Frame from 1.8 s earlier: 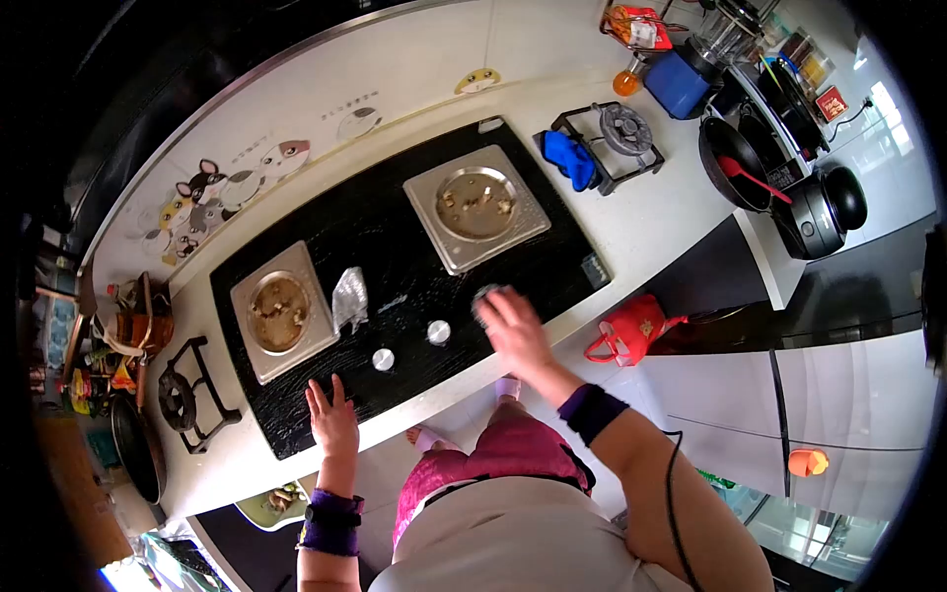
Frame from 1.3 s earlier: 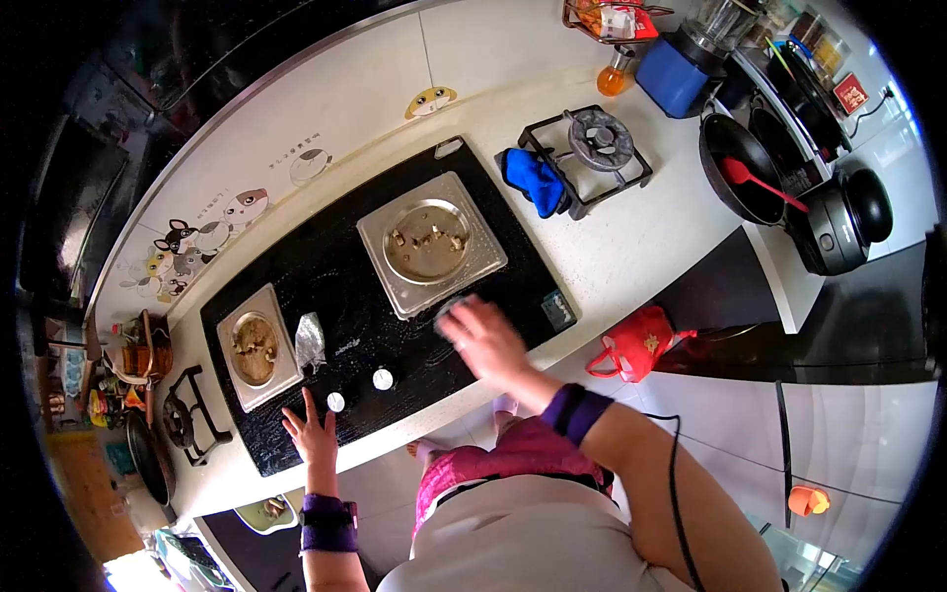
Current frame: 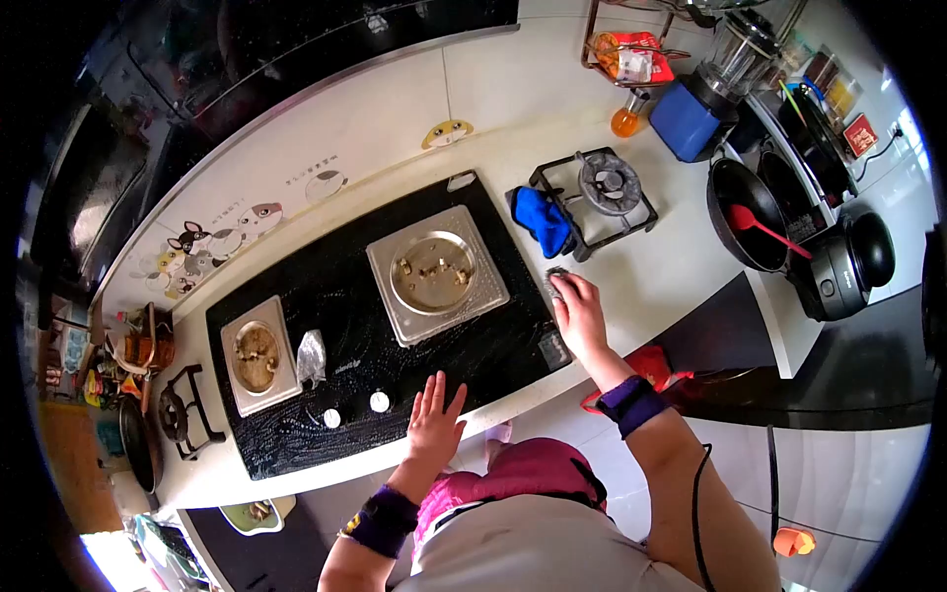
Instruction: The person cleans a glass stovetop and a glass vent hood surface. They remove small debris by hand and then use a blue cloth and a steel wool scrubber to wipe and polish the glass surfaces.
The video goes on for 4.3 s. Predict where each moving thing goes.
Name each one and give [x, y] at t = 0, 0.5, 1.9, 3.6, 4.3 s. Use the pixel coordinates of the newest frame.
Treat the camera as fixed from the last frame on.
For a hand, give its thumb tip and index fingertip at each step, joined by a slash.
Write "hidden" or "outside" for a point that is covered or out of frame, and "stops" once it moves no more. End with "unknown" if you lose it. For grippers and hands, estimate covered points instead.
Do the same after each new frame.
blue microfiber cloth: [540, 219] [534, 212] [353, 278] hidden hidden
steel wool scrubber: [558, 281] [596, 287] stops
left hand: [463, 423]/[464, 385] [463, 423]/[465, 385] [358, 317]/[356, 282] [313, 420]/[311, 399] [282, 446]/[284, 428]
right hand: [557, 301]/[554, 279] [531, 240]/[543, 203] [391, 271]/[340, 282] unknown

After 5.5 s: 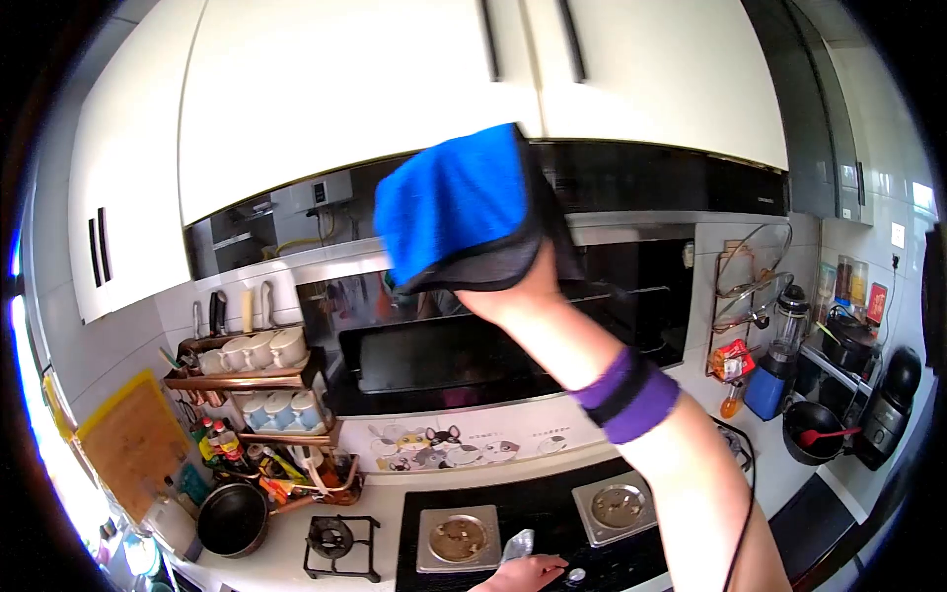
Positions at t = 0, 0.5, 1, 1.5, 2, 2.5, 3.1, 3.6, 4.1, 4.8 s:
blue microfiber cloth: [466, 210] [188, 273] [379, 252] [739, 220] [744, 249] [569, 267] [746, 246] [612, 247] [624, 255] [591, 491]
left hand: [564, 570]/[568, 564] outside outside [563, 573]/[563, 569] [561, 576]/[563, 571] [554, 559]/[559, 553] [599, 431]/[609, 416] [586, 301]/[587, 289] [583, 326]/[584, 324] [583, 472]/[578, 468]
right hand: [480, 202]/[453, 171] [208, 243]/[189, 233] [410, 223]/[386, 200] [719, 209]/[723, 184] [784, 233]/[762, 228] [614, 223]/[595, 229] [769, 210]/[751, 211] [651, 212]/[632, 218] [654, 212]/[638, 227] [631, 476]/[625, 468]

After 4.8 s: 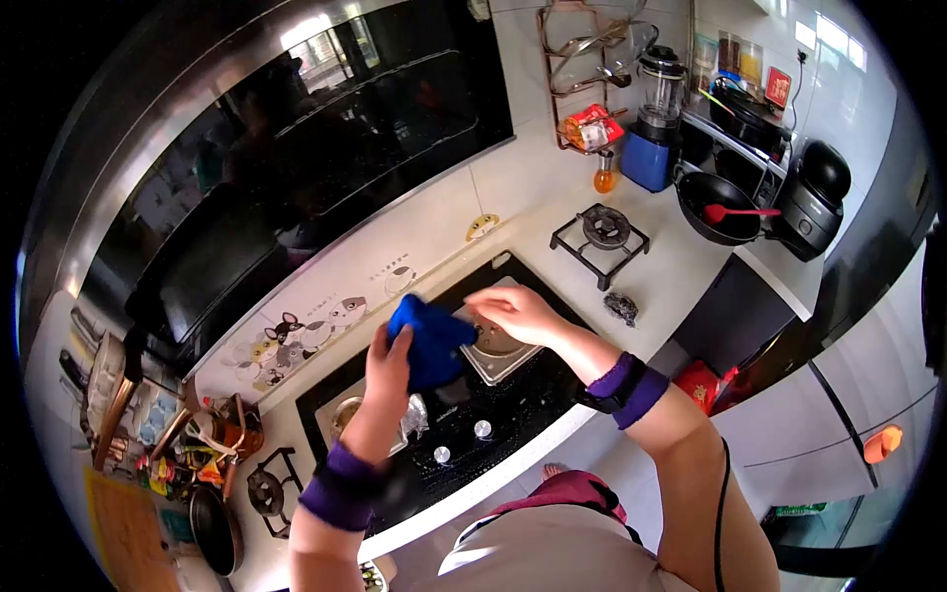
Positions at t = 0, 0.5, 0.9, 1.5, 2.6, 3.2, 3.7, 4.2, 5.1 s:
blue microfiber cloth: [432, 343] [433, 393] [471, 381] [450, 378] [122, 240] [93, 379] [96, 294] [76, 457] [121, 286]
steel wool scrubber: [620, 306] [613, 308] [561, 290] outside outside hidden hidden hidden hidden
left hand: [406, 326]/[405, 318] [412, 379]/[410, 371] [448, 367]/[450, 363] [425, 360]/[427, 357] [78, 224]/[95, 203] [56, 359]/[63, 338] [61, 274]/[76, 256] unknown
right hand: [475, 310]/[466, 299] [614, 324]/[615, 308] [561, 295]/[566, 286] outside outside unknown

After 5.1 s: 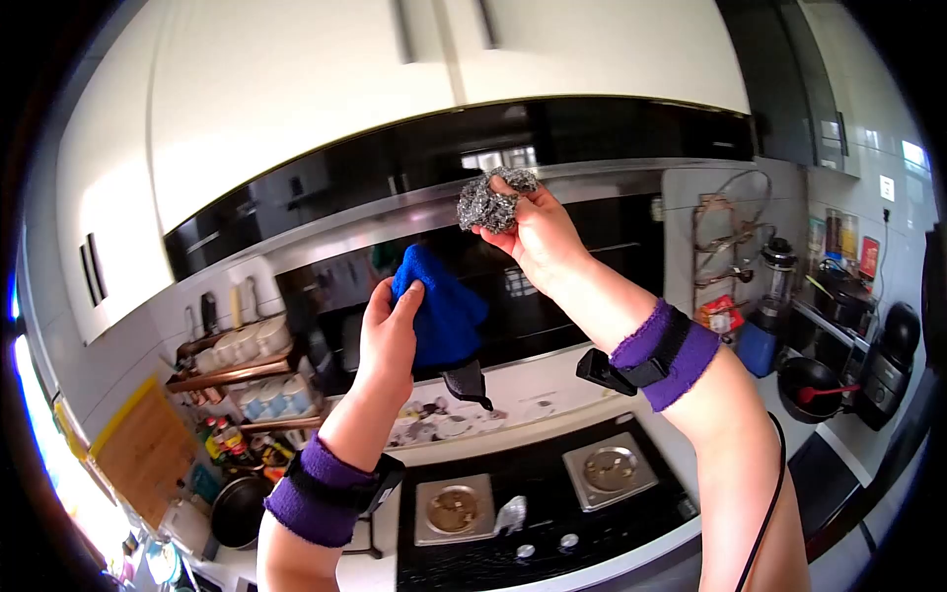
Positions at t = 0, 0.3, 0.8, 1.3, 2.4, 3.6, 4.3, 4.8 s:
blue microfiber cloth: [441, 314] [631, 266] [658, 269] [690, 279] [669, 389] [718, 178] [704, 190] [687, 193]
steel wool scrubber: [493, 200] [673, 179] [724, 180] [748, 175] [695, 438] [692, 469] stops
left hand: [416, 278]/[420, 275] [618, 234]/[613, 236] [646, 239]/[637, 237] [682, 250]/[675, 252] [660, 373]/[656, 371] [672, 330]/[669, 314] [662, 357]/[658, 346] [597, 389]/[595, 378]
right hand: [493, 178]/[486, 187] [674, 163]/[662, 169] [728, 161]/[716, 163] [749, 163]/[741, 166] [693, 441]/[698, 430] [743, 155]/[720, 158] [731, 159]/[709, 168] [702, 160]/[682, 163]

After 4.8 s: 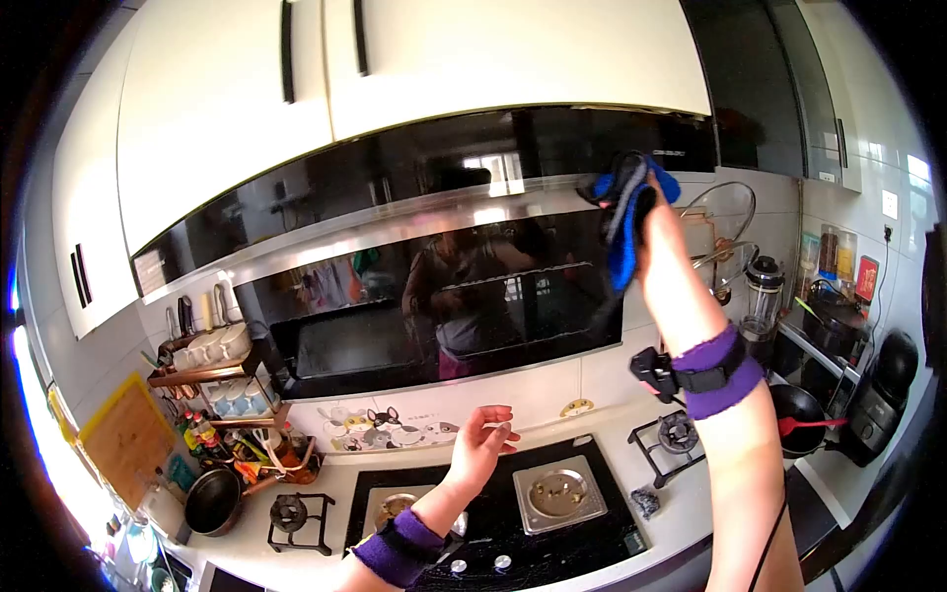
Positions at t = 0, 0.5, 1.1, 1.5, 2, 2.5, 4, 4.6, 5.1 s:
blue microfiber cloth: [624, 212] [249, 273] [198, 304] [539, 230] [354, 241] [402, 249] [537, 194] [605, 185] [393, 250]
left hand: [507, 424]/[508, 412] [314, 440]/[319, 430] [289, 447]/[292, 436] [404, 439]/[409, 427] [352, 469]/[357, 457] [376, 479]/[380, 469] [434, 477]/[438, 473] [442, 459]/[445, 455] [438, 411]/[441, 405]
right hand: [643, 172]/[621, 176] [244, 246]/[263, 240] [189, 275]/[204, 272] [560, 190]/[544, 190] [361, 229]/[340, 223] [414, 227]/[405, 228] [563, 169]/[575, 176] [607, 174]/[621, 183] [388, 284]/[380, 263]

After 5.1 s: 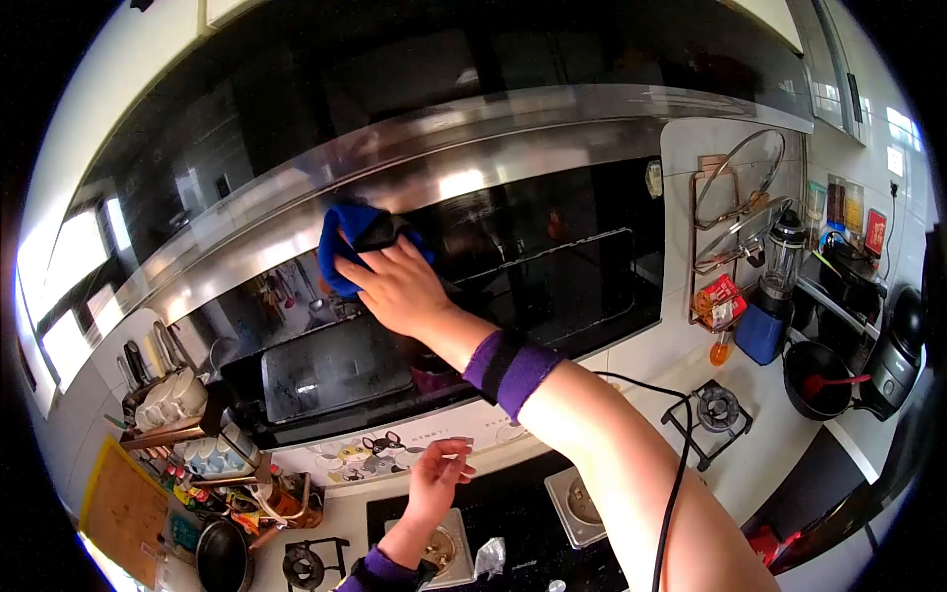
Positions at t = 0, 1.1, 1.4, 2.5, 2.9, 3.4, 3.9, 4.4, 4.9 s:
blue microfiber cloth: [360, 241] [531, 190] [561, 156] [665, 123] [696, 147] [628, 127] [655, 134] [212, 263] [114, 357]
left hand: [461, 456]/[463, 446] [515, 494]/[517, 487] [492, 508]/[495, 501] [528, 536]/[533, 529] [547, 528]/[551, 524] [553, 533]/[558, 528] [547, 545]/[553, 540] [398, 589]/[405, 585] [294, 558]/[296, 550]
right hand: [359, 294]/[344, 265] [517, 237]/[533, 208] [554, 164]/[577, 157] [642, 116]/[660, 101] [687, 170]/[717, 133] [639, 116]/[634, 121] [678, 125]/[660, 109] [174, 278]/[216, 230] [111, 359]/[121, 322]

